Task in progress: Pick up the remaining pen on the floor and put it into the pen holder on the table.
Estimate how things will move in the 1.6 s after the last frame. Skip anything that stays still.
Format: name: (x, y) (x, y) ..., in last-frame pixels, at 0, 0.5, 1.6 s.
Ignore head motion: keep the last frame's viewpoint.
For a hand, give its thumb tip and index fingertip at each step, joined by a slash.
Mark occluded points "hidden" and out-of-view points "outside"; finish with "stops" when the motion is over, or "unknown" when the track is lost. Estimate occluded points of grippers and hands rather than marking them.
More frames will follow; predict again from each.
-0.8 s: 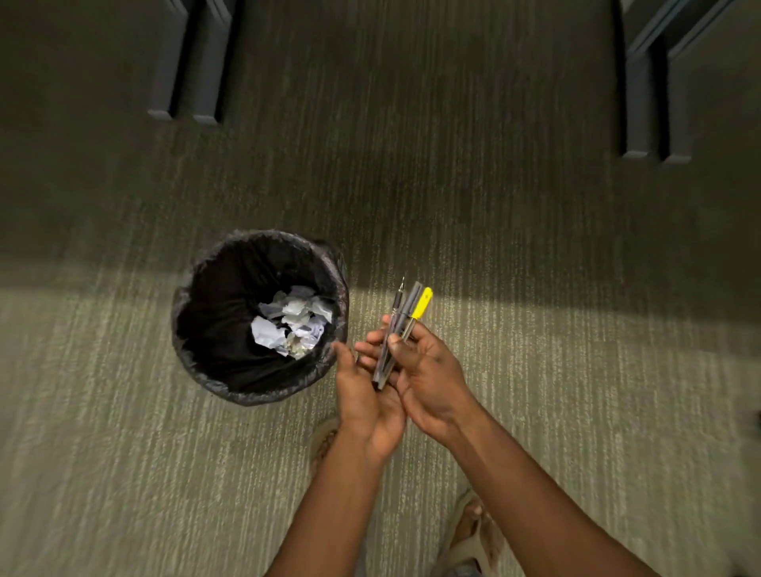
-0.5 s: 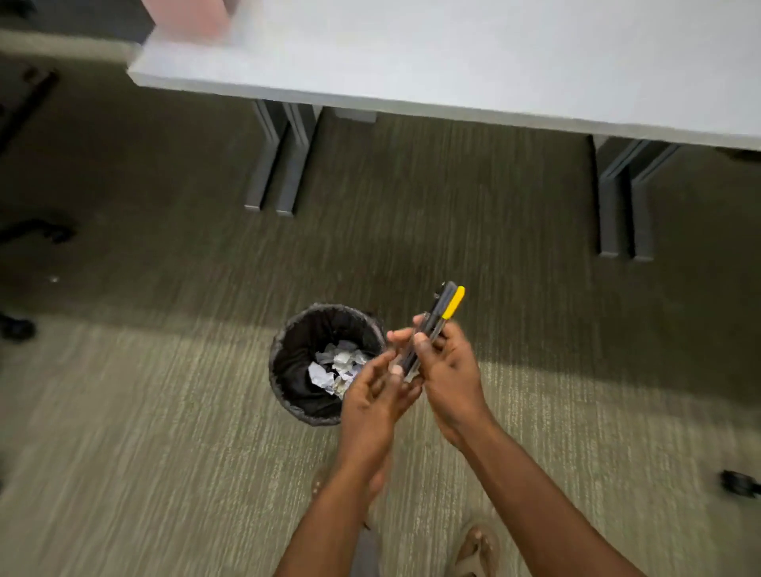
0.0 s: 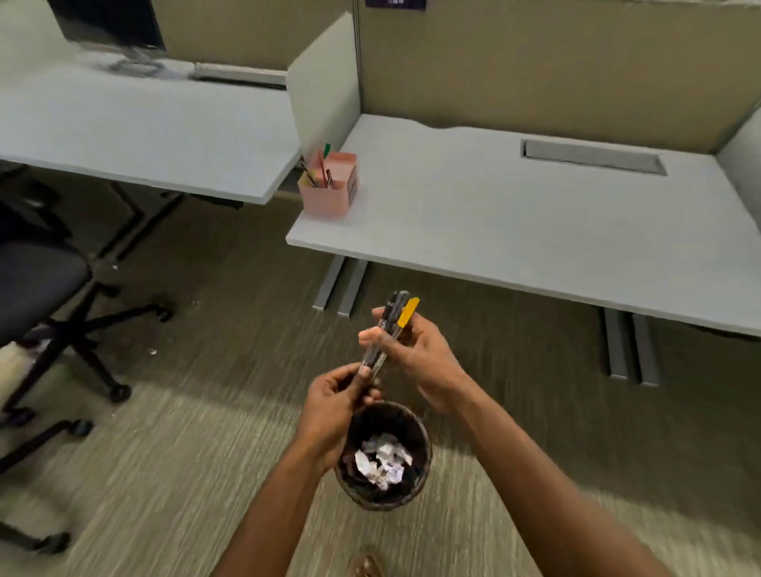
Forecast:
bunch of grey pens, one with a yellow cap: (390, 328) (365, 216) (340, 167)
left hand: (369, 372)/(379, 373) (342, 254)/(353, 254) (360, 231)/(332, 218)
right hand: (371, 333)/(373, 319) (352, 212)/(352, 209) (335, 166)/(334, 164)

